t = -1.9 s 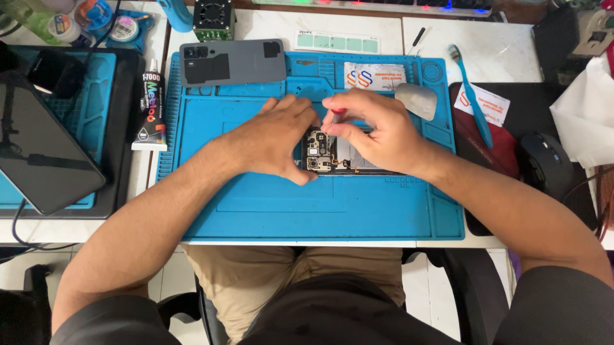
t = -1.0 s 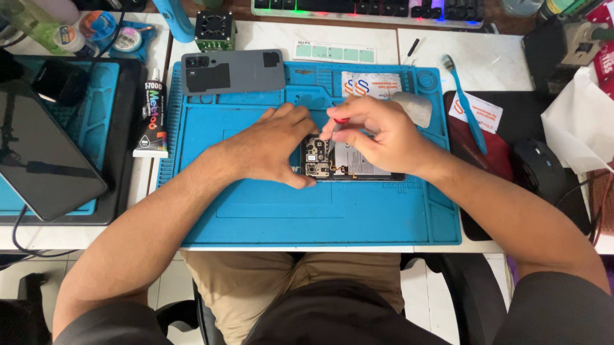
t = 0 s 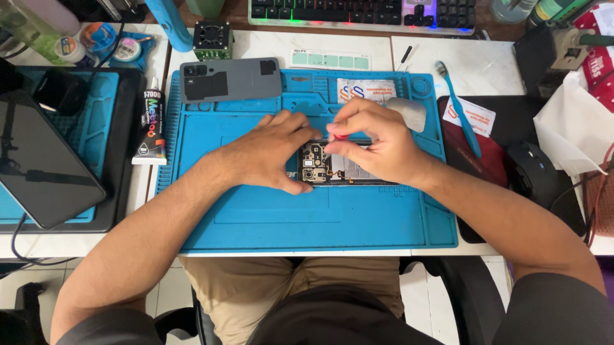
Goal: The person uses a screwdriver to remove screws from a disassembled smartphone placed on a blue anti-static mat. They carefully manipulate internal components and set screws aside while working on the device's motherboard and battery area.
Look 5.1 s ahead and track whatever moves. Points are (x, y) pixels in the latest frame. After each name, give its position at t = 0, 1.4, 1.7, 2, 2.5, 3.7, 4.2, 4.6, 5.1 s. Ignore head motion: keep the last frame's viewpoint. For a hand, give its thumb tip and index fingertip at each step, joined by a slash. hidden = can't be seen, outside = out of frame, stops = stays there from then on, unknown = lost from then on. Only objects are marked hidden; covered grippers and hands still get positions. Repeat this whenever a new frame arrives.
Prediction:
left hand: (304, 195)/(317, 138) (315, 189)/(323, 141) (313, 170)/(319, 160) (313, 171)/(315, 158) (317, 167)/(319, 149) (307, 149)/(324, 147) (310, 149)/(324, 150) (314, 154)/(327, 152) (316, 167)/(320, 156)
right hand: (329, 148)/(334, 129) (334, 141)/(325, 120) (333, 142)/(325, 122) (333, 141)/(323, 123) (329, 146)/(325, 124) (341, 130)/(345, 99) (336, 131)/(337, 103) (332, 139)/(327, 120) (337, 140)/(325, 121)

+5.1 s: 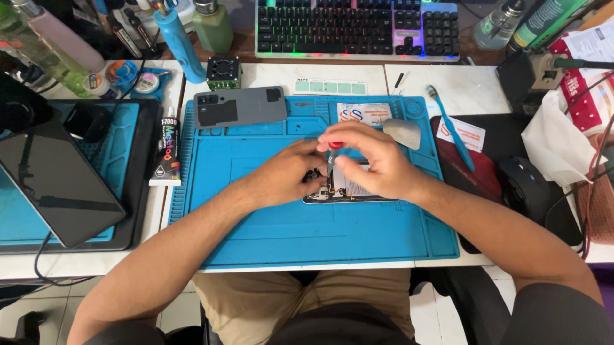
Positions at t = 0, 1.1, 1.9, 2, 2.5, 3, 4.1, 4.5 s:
left hand: (320, 186)/(324, 176) (319, 184)/(327, 178) (327, 184)/(338, 167) (329, 185)/(329, 173) (323, 185)/(328, 175) (307, 136)/(300, 142) (295, 131)/(299, 127) (293, 129)/(299, 126)
right hand: (339, 161)/(328, 144) (332, 161)/(331, 132) (334, 164)/(327, 144) (331, 171)/(327, 147) (334, 162)/(334, 140) (342, 157)/(345, 126) (327, 174)/(326, 154) (327, 181)/(322, 138)

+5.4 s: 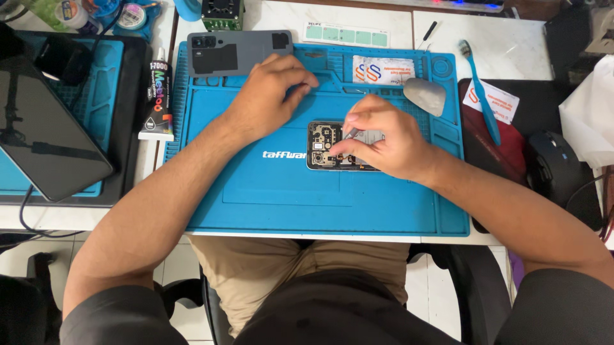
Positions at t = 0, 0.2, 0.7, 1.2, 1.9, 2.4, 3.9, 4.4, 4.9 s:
left hand: (306, 92)/(313, 86) (326, 135)/(333, 123) (333, 160)/(341, 150) (339, 161)/(339, 144) (333, 160)/(336, 152) (332, 160)/(334, 149) (330, 158)/(335, 150) (331, 160)/(344, 140) (329, 162)/(331, 149)
right hand: (335, 150)/(348, 118) (346, 140)/(345, 120) (338, 143)/(341, 124) (343, 140)/(342, 119) (351, 135)/(345, 107) (349, 134)/(346, 114) (343, 130)/(343, 102) (342, 136)/(339, 114) (345, 128)/(341, 104)

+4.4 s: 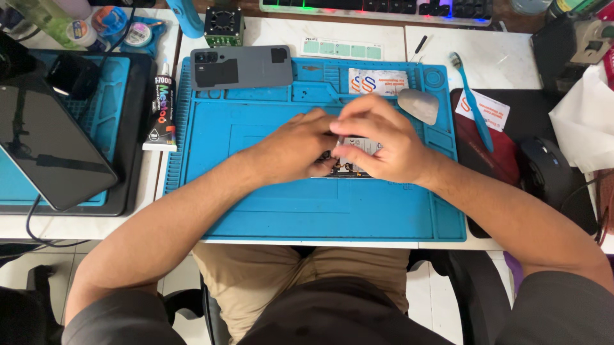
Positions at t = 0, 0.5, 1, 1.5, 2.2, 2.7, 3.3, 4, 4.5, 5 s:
silver precision screwdriver with red cap: (341, 140) (341, 136) (336, 138) (368, 101) (360, 105) (347, 115) (334, 136) stops
left hand: (330, 169)/(342, 150) (327, 171)/(329, 159) (327, 165)/(328, 152) (314, 141)/(314, 136) (303, 97)/(298, 93) (299, 92)/(306, 78) (306, 98)/(313, 89) (313, 155)/(321, 151) stops
right hand: (340, 146)/(337, 125) (343, 138)/(338, 115) (341, 143)/(334, 122) (375, 96)/(398, 57) (364, 96)/(380, 56) (346, 118)/(358, 79) (326, 146)/(327, 114) (326, 146)/(315, 114) (328, 152)/(319, 118) (326, 153)/(321, 105)

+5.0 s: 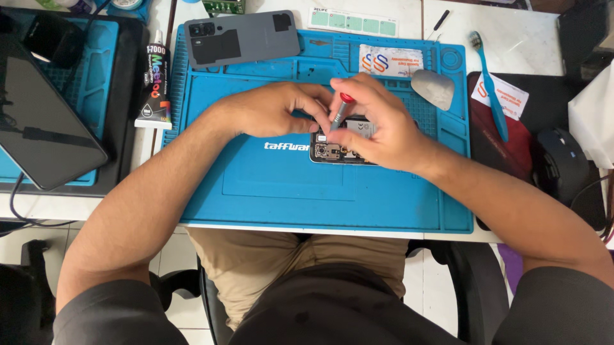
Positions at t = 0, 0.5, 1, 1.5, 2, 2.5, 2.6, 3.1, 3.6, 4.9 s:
silver precision screwdriver with red cap: (339, 116) (338, 115) (337, 118) (338, 118) (337, 119) (339, 118) (336, 118) (335, 115) (338, 111) (378, 69)
left hand: (317, 134)/(331, 134) (306, 116)/(332, 118) (300, 98)/(322, 88) (296, 90)/(307, 88) (266, 97)/(260, 93) (268, 98)/(261, 92) (268, 98)/(261, 93) (270, 99)/(262, 95) (302, 133)/(310, 126) (322, 120)/(320, 117)
right hand: (333, 134)/(331, 80) (341, 127)/(342, 97) (345, 124)/(343, 97) (343, 129)/(344, 103) (346, 125)/(345, 104) (340, 133)/(340, 109) (338, 130)/(337, 110) (329, 133)/(333, 93) (334, 127)/(344, 83) (368, 78)/(411, 35)

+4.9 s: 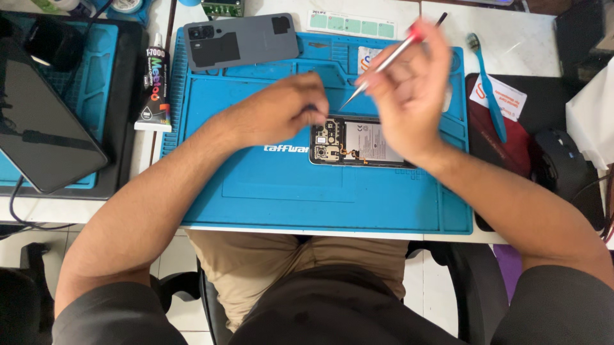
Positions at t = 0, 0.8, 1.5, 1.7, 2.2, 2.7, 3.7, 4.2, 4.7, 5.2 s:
silver precision screwdriver with red cap: (378, 70) (350, 88) (326, 104) (321, 105) (319, 109) stops
left hand: (322, 121)/(321, 118) (291, 75)/(301, 68) (302, 118)/(310, 113) stops
right hand: (369, 78)/(411, 36) (345, 100)/(372, 47) (322, 119)/(330, 69) (312, 127)/(316, 81) (316, 123)/(312, 91) (308, 131)/(316, 97) (323, 120)/(319, 102) (323, 124)/(317, 97) (317, 124)/(316, 98) (322, 122)/(313, 101)

